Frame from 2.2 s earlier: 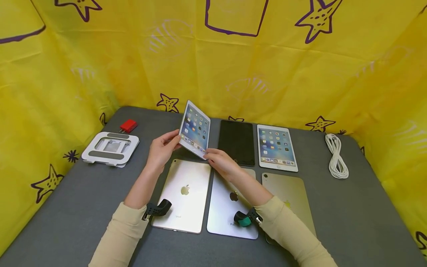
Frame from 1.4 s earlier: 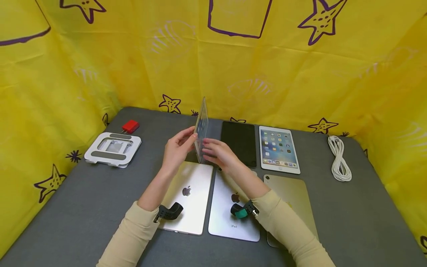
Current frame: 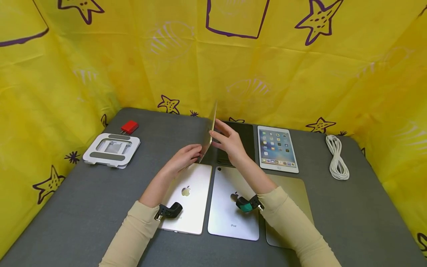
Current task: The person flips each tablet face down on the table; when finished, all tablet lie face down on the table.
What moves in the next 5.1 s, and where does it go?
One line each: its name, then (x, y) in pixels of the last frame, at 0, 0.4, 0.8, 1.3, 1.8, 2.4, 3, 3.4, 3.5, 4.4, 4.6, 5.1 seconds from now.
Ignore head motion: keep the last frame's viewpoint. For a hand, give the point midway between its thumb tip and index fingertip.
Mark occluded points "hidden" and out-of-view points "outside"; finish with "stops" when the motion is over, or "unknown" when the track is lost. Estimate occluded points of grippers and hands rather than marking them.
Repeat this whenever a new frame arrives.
small gold tablet with white front: (209, 132) (212, 132) (209, 134) (203, 138) (199, 138) stops
small dark gray tablet with black front: (238, 143) (238, 143) (238, 143) (238, 143) (238, 143) (238, 143) (238, 143) (238, 143) (237, 143) (237, 140) (236, 138) (231, 135)
left hand: (197, 147) (198, 148) (193, 147) (185, 146) (182, 145) (182, 145) (211, 142) (219, 149) (219, 149) (217, 143) (218, 140) (220, 136)
right hand: (210, 125) (218, 130) (220, 136) (216, 144) (212, 146) (212, 145) (244, 137) (249, 146) (250, 148) (248, 153) (247, 153) (236, 150)

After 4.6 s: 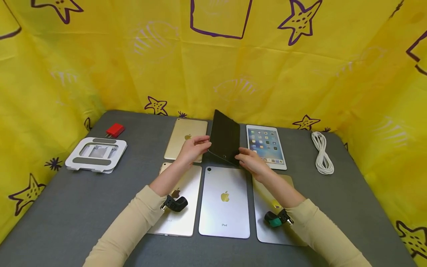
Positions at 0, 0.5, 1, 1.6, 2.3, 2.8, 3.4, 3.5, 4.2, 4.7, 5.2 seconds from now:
small dark gray tablet with black front: (225, 138) (219, 135) (218, 132) (221, 133) (224, 134) (230, 136) (231, 140) (230, 141) (226, 143) stops
left hand: (207, 141) (208, 136) (214, 134) (217, 134) (216, 143) (215, 149) (211, 149) stops
right hand: (236, 153) (225, 150) (217, 148) (223, 125) (224, 123) (239, 128) (246, 137) (246, 138) (243, 148) stops

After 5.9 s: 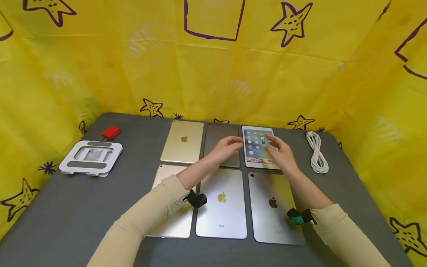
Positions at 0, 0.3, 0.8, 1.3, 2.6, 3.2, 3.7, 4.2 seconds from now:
small gold tablet with white front: (261, 147) (261, 147) (261, 146) (261, 146) (251, 137) (254, 134) (254, 134) (257, 137)
left hand: (241, 143) (248, 157) (246, 156) (245, 158) (254, 140) (259, 140) (260, 144) (252, 158)
right hand: (265, 142) (275, 154) (276, 157) (278, 156) (254, 154) (258, 137) (257, 127) (264, 129)

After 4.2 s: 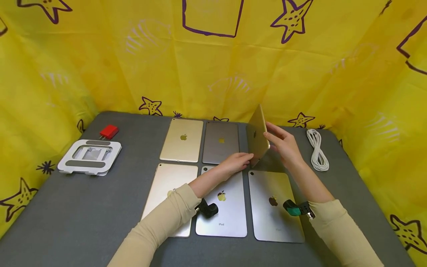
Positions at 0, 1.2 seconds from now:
small gold tablet with white front: (257, 136) (265, 144)
right hand: (264, 127) (284, 147)

